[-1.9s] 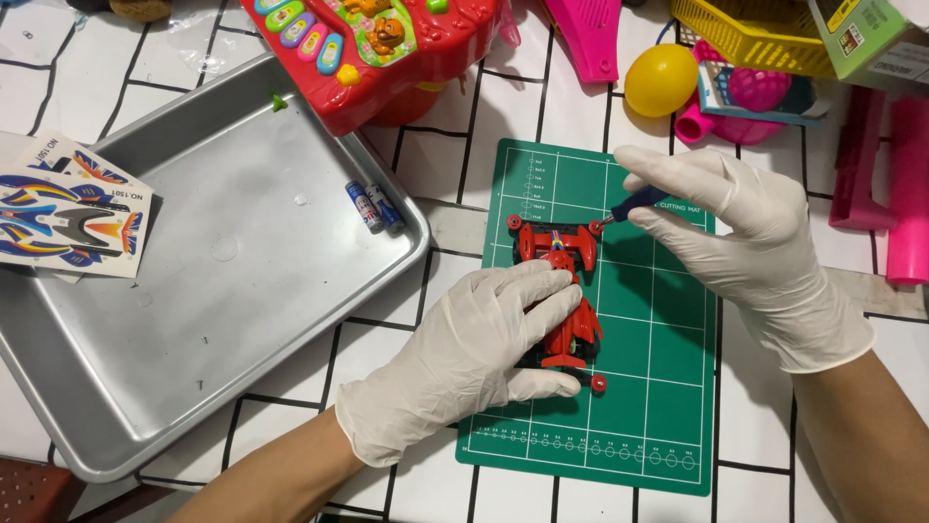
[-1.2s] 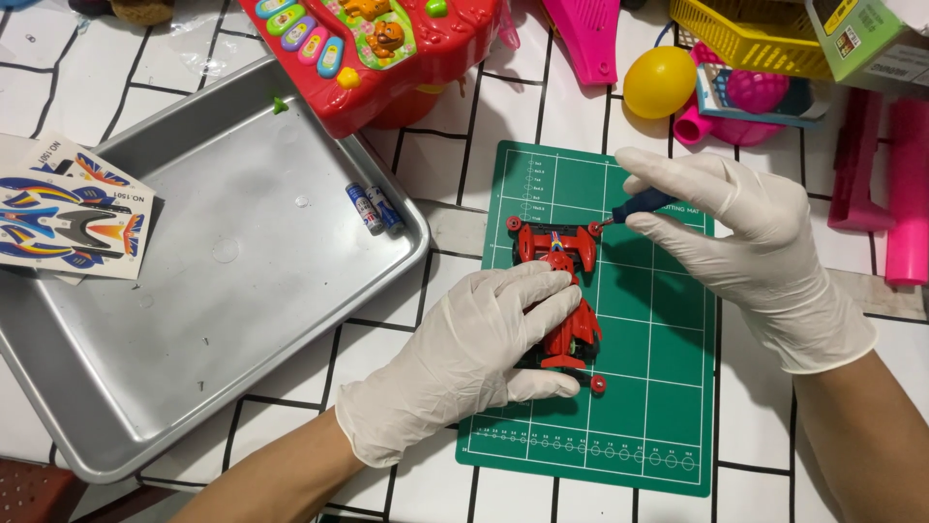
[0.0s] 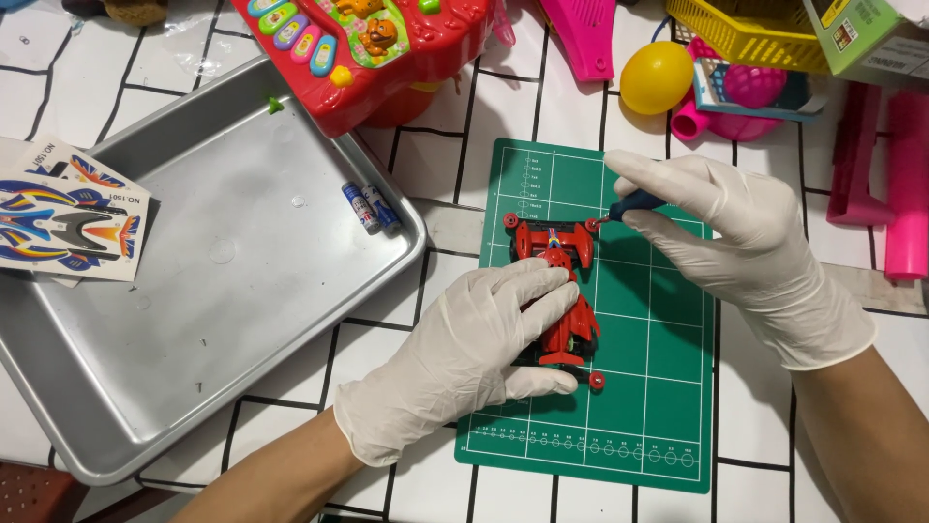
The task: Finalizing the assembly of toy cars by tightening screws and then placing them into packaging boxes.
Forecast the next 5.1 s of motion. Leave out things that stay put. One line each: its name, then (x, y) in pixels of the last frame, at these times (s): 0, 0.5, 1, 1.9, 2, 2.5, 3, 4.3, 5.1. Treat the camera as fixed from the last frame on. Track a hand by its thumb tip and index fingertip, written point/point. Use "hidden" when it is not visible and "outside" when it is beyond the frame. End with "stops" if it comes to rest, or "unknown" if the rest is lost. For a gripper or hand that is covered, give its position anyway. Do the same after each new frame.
blue-handled screwdriver: (633, 203) (635, 204) (636, 203) (698, 234) (707, 251) (713, 266) (706, 272) (648, 342) (639, 341)
tiny dark screw: (202, 344) (202, 344) (202, 344) (202, 344) (202, 344) hidden hidden (568, 342) (559, 344)
left hand: (582, 397)/(575, 292) (582, 398)/(575, 291) (581, 397)/(575, 290) (583, 394)/(576, 283) (532, 347)/(554, 291) (131, 375)/(191, 323) (193, 339)/(192, 325) (556, 341)/(574, 283) (547, 341)/(581, 293)
right hand: (625, 205)/(617, 162) (628, 215)/(626, 150) (626, 208)/(627, 150) (695, 246)/(710, 207) (713, 250)/(723, 222) (724, 265)/(717, 234) (712, 273)/(713, 240) (649, 354)/(661, 322) (637, 357)/(648, 320)

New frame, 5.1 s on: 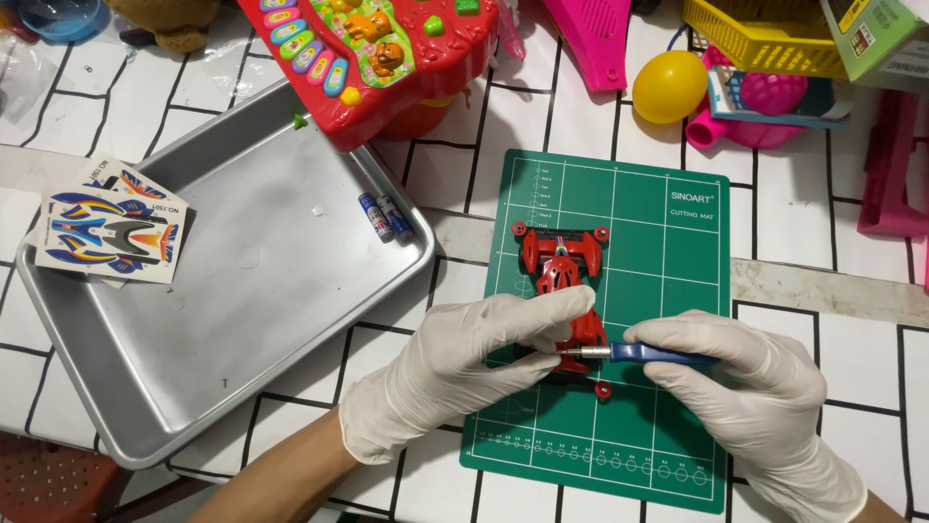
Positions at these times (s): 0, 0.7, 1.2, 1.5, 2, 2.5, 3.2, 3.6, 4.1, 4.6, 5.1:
blue-handled screwdriver: (642, 352) (638, 352) (656, 340) (671, 277) (549, 189) (541, 200) (531, 208) stops
tiny dark screw: (560, 352) (560, 356) (573, 343) (574, 287) (497, 223) (497, 226) (497, 227) (496, 228) hidden hidden hidden
left hand: (550, 349)/(579, 301) (547, 339)/(585, 306) (560, 367)/(563, 295) (516, 299)/(495, 208) (534, 276)/(494, 192) (533, 271)/(495, 190) (532, 270)/(496, 190) (530, 270)/(504, 194) (536, 275)/(517, 218) stops
right hand: (640, 367)/(651, 330) (639, 370)/(648, 333) (659, 356)/(666, 320) (673, 293)/(693, 238) (542, 201)/(533, 143) (539, 199)/(518, 160) (532, 204)/(504, 172) (539, 206)/(497, 171) (527, 212)/(503, 164) (536, 202)/(509, 172) (541, 201)/(513, 167)

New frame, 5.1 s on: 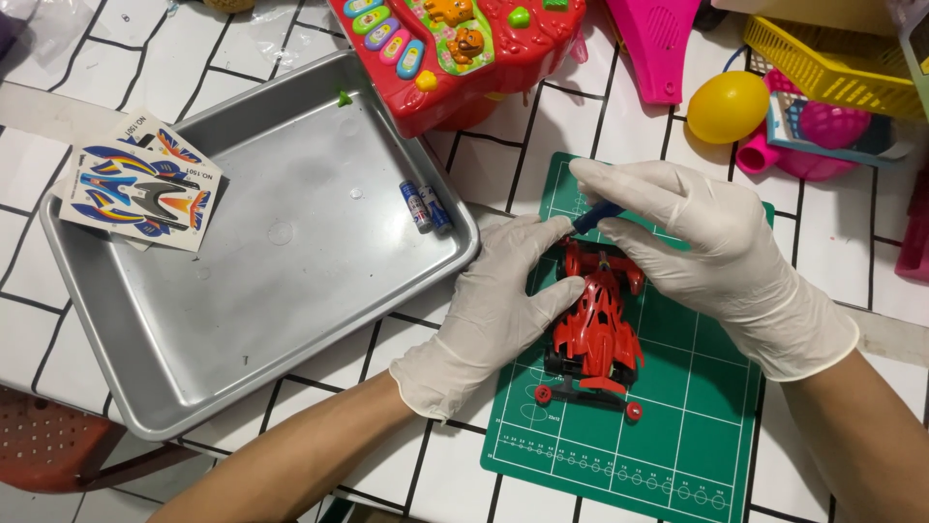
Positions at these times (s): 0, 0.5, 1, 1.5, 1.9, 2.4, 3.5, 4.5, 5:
blue-handled screwdriver: (597, 216) (600, 216) (600, 218) (603, 216) (607, 222) (604, 231) (596, 239) (748, 294) (752, 338)
left hand: (579, 285)/(568, 224) (577, 286)/(566, 226) (579, 286)/(568, 223) (578, 287)/(567, 224) (580, 285)/(567, 225) (578, 287)/(568, 224) (578, 287)/(568, 225) (557, 369)/(565, 296) (243, 377)/(226, 366)
right hand: (602, 211)/(583, 174) (596, 212)/(588, 172) (609, 215)/(579, 178) (594, 236)/(588, 162) (589, 240)/(587, 198) (588, 239)/(581, 208) (592, 252)/(584, 220) (731, 303)/(727, 269) (749, 349)/(734, 312)

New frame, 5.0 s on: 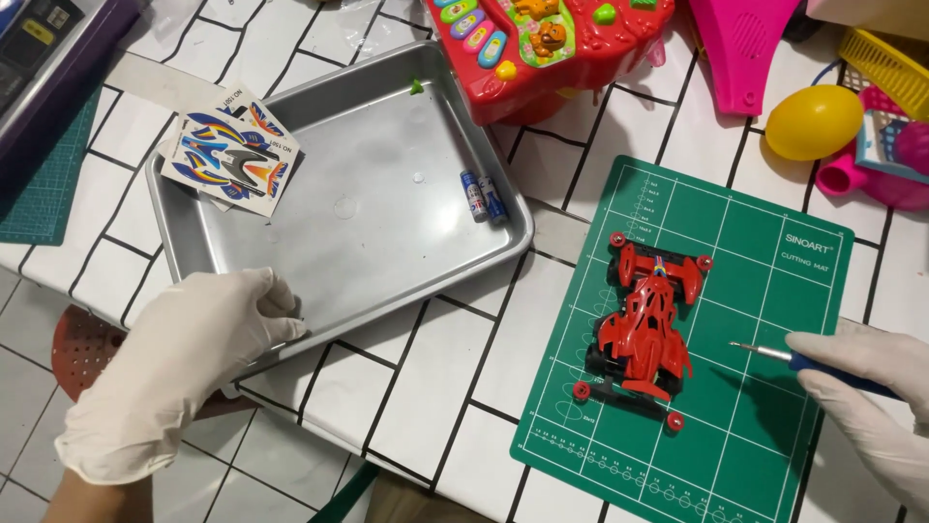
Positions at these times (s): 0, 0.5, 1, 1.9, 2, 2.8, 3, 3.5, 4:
blue-handled screwdriver: (813, 366) (813, 365) (819, 375) (712, 398) (710, 397) (705, 396) (700, 394) (736, 399) (691, 411)
tiny dark screw: hidden hidden hidden (659, 383) (659, 381) (661, 383) (659, 381) (664, 377) (601, 394)
left hand: (299, 334)/(285, 323) (301, 330)/(299, 320) (459, 354)/(470, 346) (636, 355)/(710, 324) (635, 359)/(709, 324) (641, 357)/(711, 329) (635, 359)/(709, 332) (608, 352)/(619, 336) (562, 369)/(576, 375)
right hand: (808, 378)/(795, 336) (814, 379)/(800, 338) (818, 388)/(817, 346) (729, 420)/(731, 393) (726, 419)/(727, 393) (725, 411)/(722, 390) (730, 415)/(718, 389) (749, 411)/(744, 386) (676, 426)/(705, 368)

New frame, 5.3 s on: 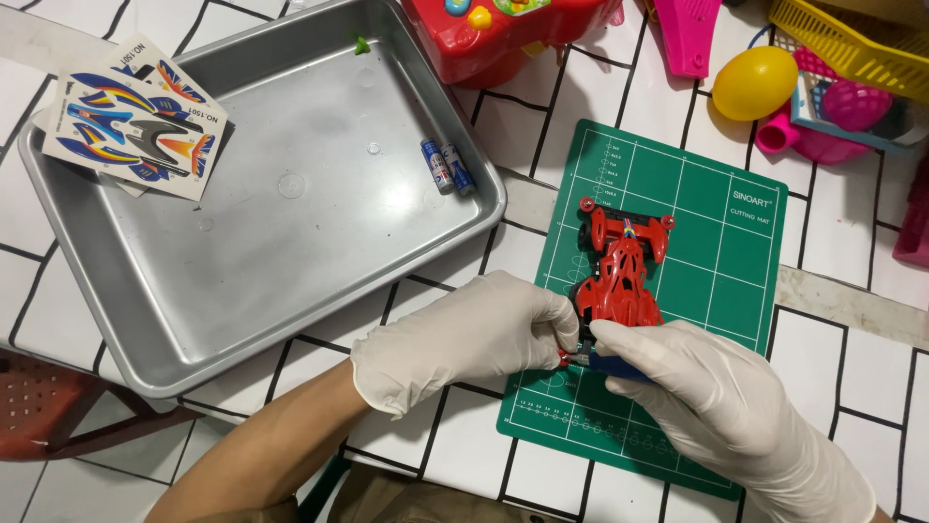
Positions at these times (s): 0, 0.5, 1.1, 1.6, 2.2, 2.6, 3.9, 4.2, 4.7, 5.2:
blue-handled screwdriver: (613, 365) (598, 373) hidden hidden (625, 366) hidden hidden (636, 379) hidden hidden
right hand: (610, 379)/(605, 327) (609, 385)/(584, 336) (601, 384)/(583, 352) (613, 380)/(576, 357) (620, 381)/(580, 373) (631, 377)/(575, 357) (607, 412)/(573, 356) (604, 421)/(571, 362) (615, 389)/(573, 378) (590, 397)/(575, 364)

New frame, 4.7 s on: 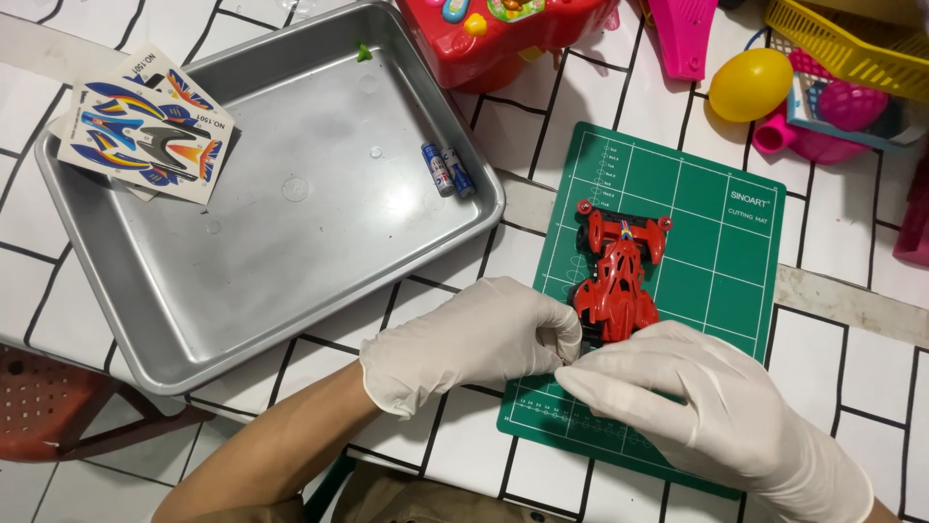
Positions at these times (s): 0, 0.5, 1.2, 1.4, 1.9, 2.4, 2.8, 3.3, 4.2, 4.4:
blue-handled screwdriver: hidden hidden (615, 386) (618, 387) (626, 389) (652, 334) (587, 222) (496, 197) (485, 201) (485, 201)
left hand: (548, 358)/(562, 367) (554, 361)/(563, 366) (550, 359)/(564, 369) (550, 356)/(564, 364) (553, 364)/(568, 370) (552, 367)/(568, 368) (554, 367)/(562, 367) (560, 370)/(560, 365) (576, 348)/(532, 344) (585, 330)/(549, 318)
right hand: (613, 383)/(570, 372) (587, 391)/(571, 358) (620, 404)/(569, 381) (604, 394)/(562, 371) (625, 396)/(572, 374) (670, 346)/(695, 304) (631, 232)/(633, 209) (558, 190)/(519, 185) (765, 177)/(769, 146) outside

